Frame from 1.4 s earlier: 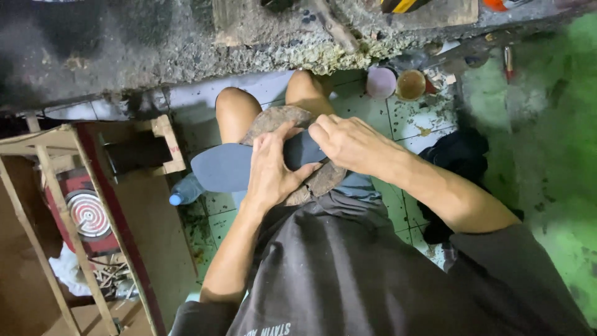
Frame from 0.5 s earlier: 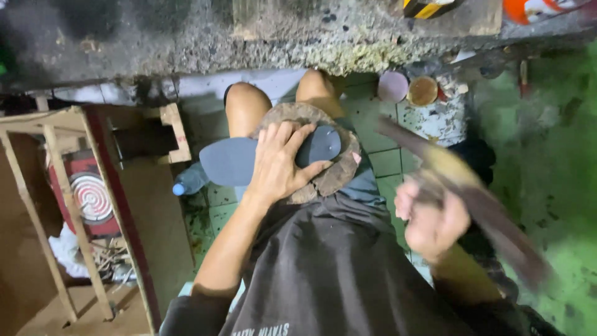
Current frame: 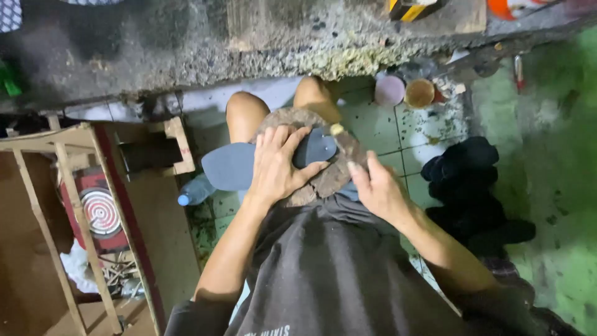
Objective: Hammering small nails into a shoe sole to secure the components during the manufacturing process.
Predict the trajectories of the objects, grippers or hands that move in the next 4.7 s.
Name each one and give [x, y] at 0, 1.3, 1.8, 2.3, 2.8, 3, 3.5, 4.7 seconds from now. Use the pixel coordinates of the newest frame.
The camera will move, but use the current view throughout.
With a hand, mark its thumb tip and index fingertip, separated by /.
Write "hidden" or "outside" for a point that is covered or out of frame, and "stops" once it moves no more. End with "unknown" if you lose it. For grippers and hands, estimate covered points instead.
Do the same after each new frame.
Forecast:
dark grey shoe sole: [254, 161] [260, 160] [261, 162] [270, 154] [268, 155] stops
hammer with wooden handle: [353, 154] outside [339, 12] [339, 12] [339, 12] [339, 12] [339, 12] [377, 179]
left hand: [323, 167]/[309, 130] [335, 142]/[313, 124] [321, 131]/[313, 126] [323, 152]/[313, 112] [322, 151]/[311, 108] [321, 151]/[310, 108] [323, 153]/[309, 110] [321, 153]/[304, 112]
right hand: [348, 157]/[344, 154] [319, 6]/[339, 0] outside outside [329, 131]/[330, 127] [329, 134]/[327, 132] [331, 125]/[328, 124] [367, 183]/[381, 177]

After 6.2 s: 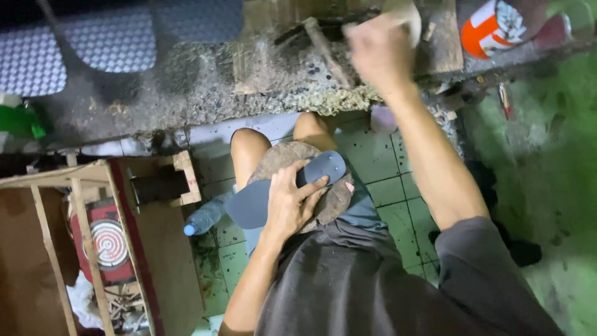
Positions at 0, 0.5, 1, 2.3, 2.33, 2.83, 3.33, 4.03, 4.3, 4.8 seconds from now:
hammer with wooden handle: [324, 49] [324, 49] [324, 49] [324, 49] [324, 49] [324, 49] [326, 75] [362, 194] [356, 188] [433, 249]
left hand: [322, 188]/[326, 179] [322, 188]/[326, 175] [326, 191]/[317, 165] [320, 191]/[300, 154] [320, 192]/[300, 154] [322, 193]/[297, 153] [325, 198]/[310, 160] [327, 175]/[325, 172] [325, 173]/[324, 172] [332, 195]/[319, 162]
right hand: [353, 29]/[358, 52] [389, 44]/[388, 41] unknown

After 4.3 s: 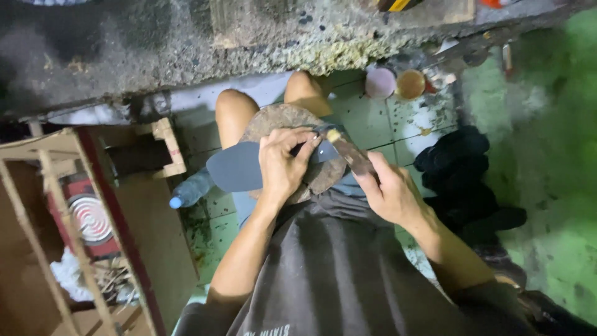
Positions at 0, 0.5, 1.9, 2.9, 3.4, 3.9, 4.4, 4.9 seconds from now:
dark grey shoe sole: [258, 162] [262, 155] [261, 160] [418, 175] [417, 174] [453, 151] stops
dark grey shoe sole: outside outside outside outside outside outside outside [255, 84]
hammer with wooden handle: [353, 157] [431, 220] outside [341, 10] stops
left hand: [319, 140]/[317, 139] [325, 164]/[312, 128] [323, 165]/[306, 124] [471, 197]/[482, 159] [424, 196]/[425, 177] [385, 196]/[387, 183] [252, 79]/[250, 69] unknown
right hand: [360, 172]/[360, 166] [387, 192]/[387, 213] [329, 32]/[342, 31] [413, 216]/[436, 196] [444, 178]/[444, 181] [396, 195]/[393, 201] [381, 185]/[385, 197] [372, 135]/[373, 130]

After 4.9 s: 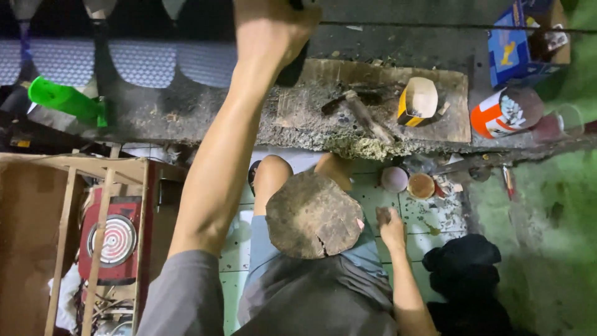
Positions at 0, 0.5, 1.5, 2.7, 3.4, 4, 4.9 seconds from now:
dark grey shoe sole: [322, 152] [323, 212] [297, 200] [290, 202] stops
hammer with wooden handle: [364, 115] [364, 115] [364, 115] [364, 115] [364, 115] [368, 116] [450, 306]
right hand: [383, 214]/[384, 210] [368, 200]/[368, 184] [333, 194]/[343, 197] unknown

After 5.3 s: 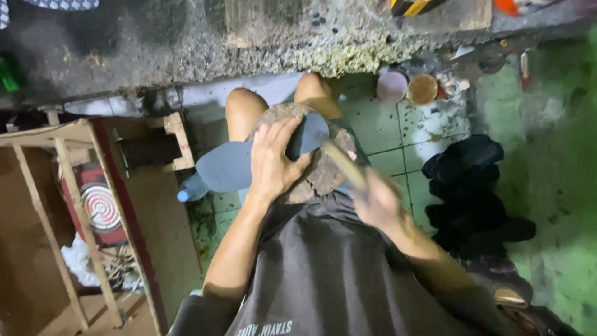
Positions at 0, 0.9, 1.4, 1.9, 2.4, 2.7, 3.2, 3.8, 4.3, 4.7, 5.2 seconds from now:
hammer with wooden handle: [350, 170] [324, 17] [324, 17] [324, 17] [324, 17] [324, 17] [324, 17] [324, 17] [317, 5] [441, 196] [346, 154]
left hand: [307, 153]/[299, 116] [320, 153]/[302, 120] [319, 160]/[308, 125] [327, 163]/[310, 125] [304, 139]/[308, 134] [301, 135]/[310, 137] [315, 169]/[295, 119] [316, 166]/[295, 116] [318, 165]/[303, 129] stops
right hand: [340, 173]/[352, 179] outside outside outside [309, 133]/[303, 132] [308, 135]/[304, 133] [325, 131]/[323, 129] [320, 136]/[319, 135] [312, 17]/[331, 24] [358, 171]/[361, 163] [347, 171]/[356, 171]

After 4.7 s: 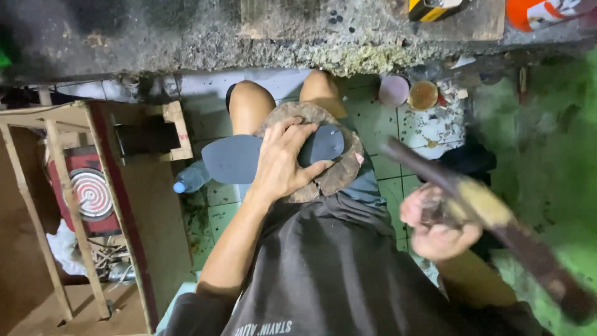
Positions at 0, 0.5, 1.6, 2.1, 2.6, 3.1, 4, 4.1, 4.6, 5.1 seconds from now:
dark grey shoe sole: [261, 156] [262, 158] [263, 159] [261, 160] [258, 165] [268, 166] [265, 165] [261, 166] [271, 156] [269, 155]
hammer with wooden handle: [462, 203] [363, 159] [356, 30] stops
left hand: [324, 167]/[313, 129] [328, 168]/[317, 130] [332, 137]/[311, 136] [323, 133]/[309, 137] [308, 134]/[307, 128] [313, 139]/[316, 137] [305, 140]/[310, 139] [302, 141]/[308, 139] [319, 164]/[318, 119] [325, 165]/[318, 115]
right hand: [373, 175]/[375, 167] [360, 174]/[368, 175] outside outside/[429, 1] [414, 15]/[416, 11] [327, 133]/[330, 120] [313, 139]/[314, 137] [313, 138]/[313, 138] [345, 148]/[342, 147] [336, 152]/[335, 152]

